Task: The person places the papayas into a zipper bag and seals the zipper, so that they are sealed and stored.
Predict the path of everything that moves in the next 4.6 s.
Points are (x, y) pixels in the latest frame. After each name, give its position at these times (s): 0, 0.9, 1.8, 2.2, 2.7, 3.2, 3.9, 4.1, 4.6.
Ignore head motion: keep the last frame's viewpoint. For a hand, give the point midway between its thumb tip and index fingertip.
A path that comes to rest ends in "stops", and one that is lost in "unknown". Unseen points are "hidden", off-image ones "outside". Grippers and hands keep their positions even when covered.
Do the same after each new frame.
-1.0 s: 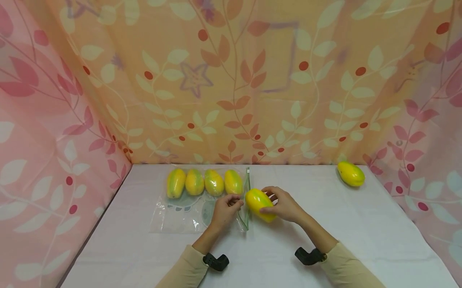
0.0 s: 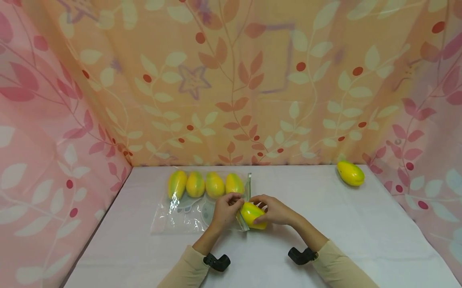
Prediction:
yellow papaya: (253, 215) (244, 211) (239, 211) stops
right hand: (251, 213) (248, 212) (242, 212) (266, 198) (294, 177) (325, 163) (352, 166) (352, 168) (357, 174)

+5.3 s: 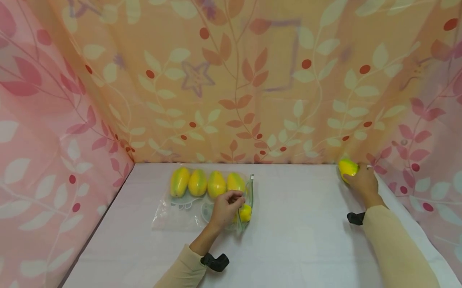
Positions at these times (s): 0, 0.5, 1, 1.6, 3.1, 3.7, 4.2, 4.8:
yellow papaya: (349, 171) (347, 171) (345, 175) (333, 182) (280, 213) (262, 218) (258, 216) (248, 216)
right hand: (353, 171) (350, 171) (349, 172) (337, 179) (280, 211) (262, 217) (255, 213) (246, 214)

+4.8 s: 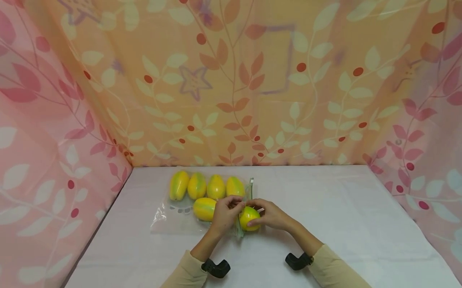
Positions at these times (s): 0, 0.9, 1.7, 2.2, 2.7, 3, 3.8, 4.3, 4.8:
yellow papaya: (247, 218) (242, 217) (236, 216) (231, 214) stops
right hand: (245, 216) (245, 216) (242, 215) (243, 216) (253, 202) (257, 194) (257, 182) (252, 180) (249, 182)

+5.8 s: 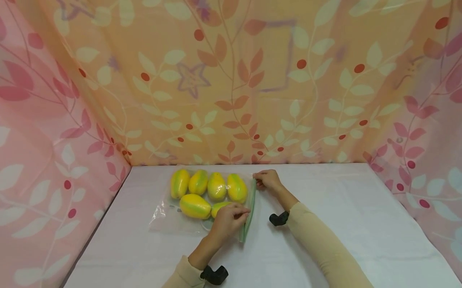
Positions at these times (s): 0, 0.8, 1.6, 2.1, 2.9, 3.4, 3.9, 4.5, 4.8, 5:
left hand: (248, 214) (242, 194) (241, 166) (247, 162) (249, 168) (249, 170) (248, 171) (247, 167) (246, 164) (245, 162)
right hand: (253, 177) (252, 180) (252, 178) (252, 176) (251, 175) (250, 174) (251, 174) (249, 185) (251, 206) (251, 222)

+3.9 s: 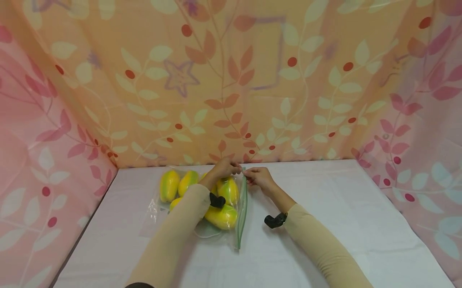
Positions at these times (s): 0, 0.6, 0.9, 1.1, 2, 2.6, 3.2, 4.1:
clear plastic zipper bag: (195, 204) (197, 204) (199, 203) (199, 203) (204, 200) (211, 199) stops
left hand: (240, 171) (239, 167) (238, 163) (237, 162) (238, 154) (245, 156) (248, 157) (245, 160)
right hand: (243, 174) (242, 185) (244, 207) (244, 223) (250, 241) (260, 239) (262, 242) (263, 238)

